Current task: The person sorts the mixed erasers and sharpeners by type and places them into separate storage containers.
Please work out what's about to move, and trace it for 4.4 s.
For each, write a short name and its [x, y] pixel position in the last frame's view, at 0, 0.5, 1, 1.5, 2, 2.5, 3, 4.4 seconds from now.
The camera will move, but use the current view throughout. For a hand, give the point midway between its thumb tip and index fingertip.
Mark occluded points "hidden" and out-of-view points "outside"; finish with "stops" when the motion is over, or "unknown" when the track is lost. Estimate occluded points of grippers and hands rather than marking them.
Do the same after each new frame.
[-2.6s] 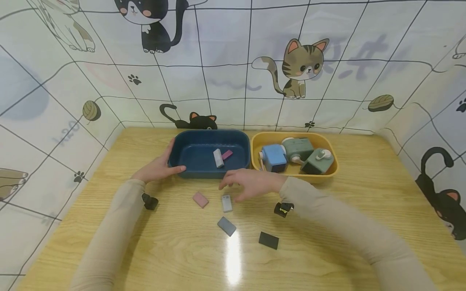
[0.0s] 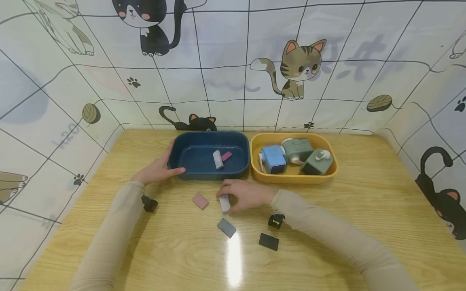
white eraser: [225, 203] [223, 200] [220, 199] [216, 192] [217, 182] [216, 173] [215, 164] [225, 152]
right hand: [225, 206] [223, 203] [220, 201] [217, 194] [217, 184] [217, 174] [215, 166] [227, 152]

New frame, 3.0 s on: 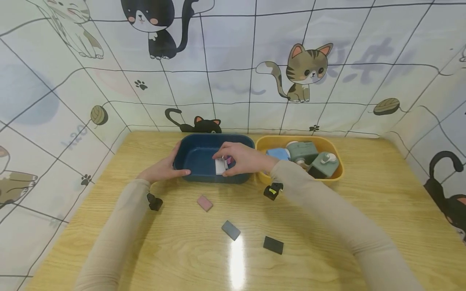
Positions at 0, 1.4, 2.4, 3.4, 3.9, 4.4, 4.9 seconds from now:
white eraser: [220, 167] [231, 154] [234, 171] stops
right hand: [221, 168] [232, 154] [236, 163] [229, 174] [226, 181] [226, 185] [227, 193]

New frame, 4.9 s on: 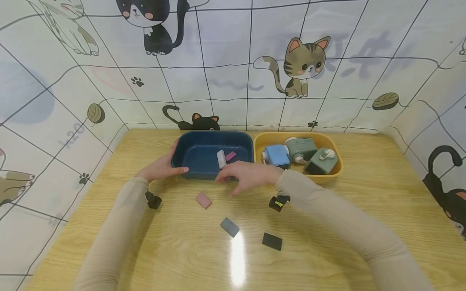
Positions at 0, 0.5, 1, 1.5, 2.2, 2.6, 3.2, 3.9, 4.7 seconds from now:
gray eraser: [230, 227] [230, 227] [230, 227] [230, 227] [230, 227] [230, 226] [231, 221] [229, 214] [225, 203]
right hand: [225, 190] [227, 197] [230, 206] [231, 217] [230, 230] [230, 229] [231, 224] [230, 217] [226, 205]

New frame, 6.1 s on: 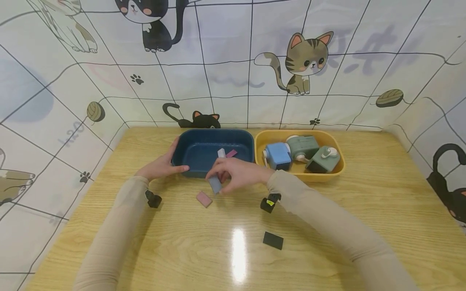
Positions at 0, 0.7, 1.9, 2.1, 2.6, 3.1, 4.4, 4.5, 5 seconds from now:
gray eraser: [216, 184] [214, 170] [212, 154] stops
right hand: [217, 187] [215, 173] [213, 155] [212, 154] [212, 156] [217, 157] [221, 171] [222, 172] [230, 181]

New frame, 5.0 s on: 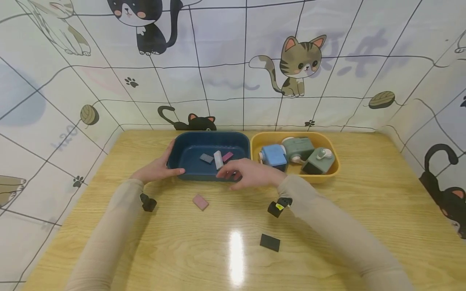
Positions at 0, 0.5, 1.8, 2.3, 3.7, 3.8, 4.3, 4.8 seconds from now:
black eraser: [270, 242] [270, 242] [270, 242] [270, 242] [267, 238] [267, 237] [264, 232] [260, 225]
right hand: [226, 184] [235, 192] [256, 216] [265, 227] [267, 242] [267, 241] [265, 235] [260, 229]

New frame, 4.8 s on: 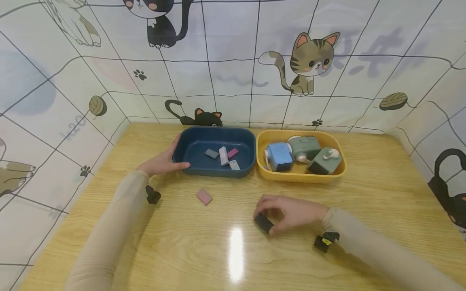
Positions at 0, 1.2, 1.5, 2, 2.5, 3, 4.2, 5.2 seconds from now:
black eraser: [264, 223] [249, 205] [243, 202] [235, 195] [232, 189] [227, 182] [215, 165] [214, 151]
right hand: [264, 227] [249, 209] [243, 206] [235, 199] [231, 191] [226, 185] [215, 167] [214, 154]

